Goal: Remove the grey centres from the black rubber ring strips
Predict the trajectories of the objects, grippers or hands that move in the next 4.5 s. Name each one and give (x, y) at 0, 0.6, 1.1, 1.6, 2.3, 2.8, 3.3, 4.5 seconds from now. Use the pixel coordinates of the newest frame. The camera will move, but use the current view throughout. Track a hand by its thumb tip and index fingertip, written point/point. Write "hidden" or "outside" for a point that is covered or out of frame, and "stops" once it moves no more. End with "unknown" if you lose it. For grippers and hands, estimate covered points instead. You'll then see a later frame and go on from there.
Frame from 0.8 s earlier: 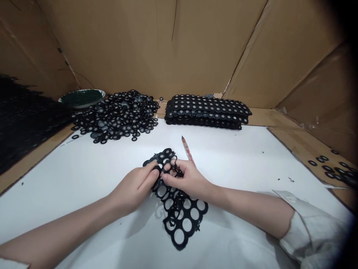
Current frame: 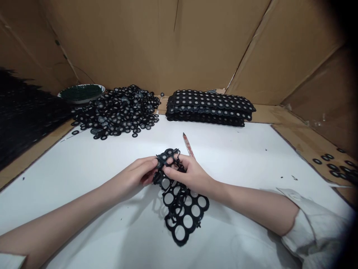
black rubber ring strip: (179, 196) (177, 194) (181, 194) (180, 195) (181, 194) (179, 199) (179, 202) (177, 207)
left hand: (159, 160)/(158, 177) (145, 154)/(140, 168) (158, 169)/(153, 176) (150, 159)/(145, 172) (161, 173)/(152, 175) (147, 158)/(143, 166) (155, 168)/(149, 173) (157, 166)/(152, 170)
right hand: (164, 170)/(168, 168) (161, 185)/(167, 183) (164, 169)/(166, 175) (165, 171)/(168, 177) (167, 169)/(161, 174) (165, 175)/(165, 181) (165, 171)/(164, 182) (161, 188)/(160, 178)

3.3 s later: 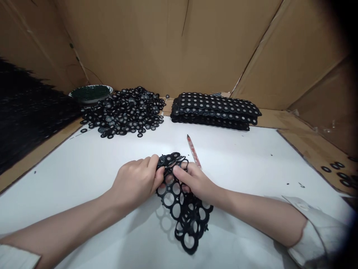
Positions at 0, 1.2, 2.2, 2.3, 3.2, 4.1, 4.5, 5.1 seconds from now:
black rubber ring strip: (182, 202) (180, 206) (178, 208) (177, 208) (178, 207) (180, 206) stops
handful of small black rubber rings: hidden hidden (156, 161) (159, 165) (155, 159) (141, 143) (153, 158) (155, 165)
left hand: (159, 168)/(153, 172) (162, 165)/(156, 170) (160, 165)/(152, 169) (163, 168)/(154, 171) (158, 163)/(150, 165) (142, 143)/(144, 157) (157, 163)/(149, 165) (162, 163)/(154, 172)
right hand: (170, 170)/(168, 182) (165, 187)/(164, 177) (165, 184)/(164, 189) (166, 183)/(165, 190) (168, 178)/(163, 174) (166, 178)/(180, 179) (169, 171)/(169, 178) (168, 175)/(170, 186)

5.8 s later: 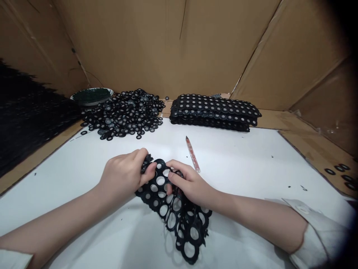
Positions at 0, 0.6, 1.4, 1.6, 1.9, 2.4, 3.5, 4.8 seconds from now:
black rubber ring strip: (176, 208) (175, 212) (157, 182) (157, 177) (164, 179) (181, 201) (181, 202) (181, 205)
handful of small black rubber rings: (147, 161) (148, 173) (121, 75) hidden hidden hidden hidden hidden
small black rubber ring with grey centre: hidden hidden hidden hidden hidden hidden (159, 146) (147, 153)
left hand: (152, 161)/(143, 165) (159, 170)/(157, 186) (130, 78)/(124, 82) unknown
right hand: (167, 172)/(161, 176) (166, 178)/(166, 186) (165, 169)/(167, 176) (165, 167)/(166, 174) (170, 160)/(171, 164) (177, 156)/(180, 158) (169, 166)/(162, 168) (171, 175)/(161, 172)

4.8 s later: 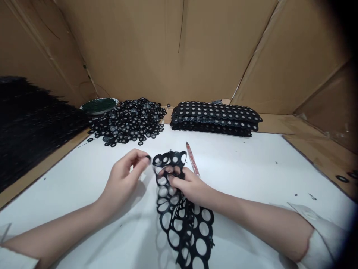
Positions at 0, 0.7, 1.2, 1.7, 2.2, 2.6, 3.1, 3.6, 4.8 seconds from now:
black rubber ring strip: (180, 212) (182, 218) (176, 223) (177, 222) (178, 222) (179, 225) (179, 223) (177, 224) (181, 227)
small black rubber ring with grey centre: (147, 159) (158, 167) (156, 164) (140, 157) (143, 159) (154, 165) (150, 162) (142, 156) (129, 142)
left hand: (142, 157)/(145, 162) (158, 171)/(166, 167) (154, 171)/(156, 161) (142, 160)/(146, 153) (147, 162)/(151, 155) (158, 169)/(164, 165) (153, 158)/(157, 162) (142, 152)/(147, 155) (129, 145)/(135, 140)
right hand: (170, 181)/(160, 178) (167, 188)/(170, 188) (169, 170)/(162, 173) (170, 168)/(164, 161) (170, 168)/(165, 167) (168, 170)/(167, 178) (166, 172)/(163, 178) (167, 170)/(161, 176) (169, 173)/(162, 179)

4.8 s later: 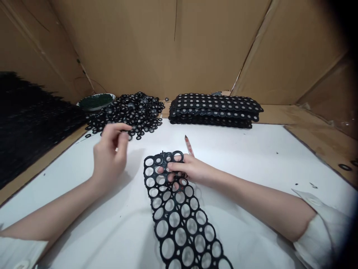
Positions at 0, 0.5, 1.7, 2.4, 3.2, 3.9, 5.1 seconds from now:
black rubber ring strip: (179, 217) (181, 217) (180, 219) (180, 218) (174, 213) (173, 208) (179, 216)
left hand: (123, 137)/(130, 132) (153, 162)/(155, 155) unknown
right hand: (167, 165)/(160, 172) (167, 163)/(171, 167) (165, 170)/(157, 177) (165, 168)/(157, 176) (160, 174)/(164, 184) (166, 160)/(159, 165) (163, 165)/(158, 172)

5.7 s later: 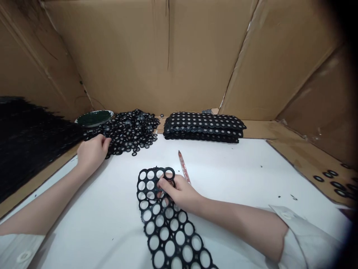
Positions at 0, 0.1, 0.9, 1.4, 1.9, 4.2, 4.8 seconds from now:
black rubber ring strip: (168, 226) (169, 224) (97, 211) (50, 152) outside hidden hidden
left hand: (115, 140)/(110, 146) (121, 143)/(121, 146) (21, 156)/(30, 163) outside unknown
right hand: (159, 179)/(158, 190) (159, 178)/(159, 189) (152, 216)/(155, 212) (140, 125)/(148, 115) (78, 101)/(60, 90) (213, 130)/(220, 111) (219, 127)/(221, 113)

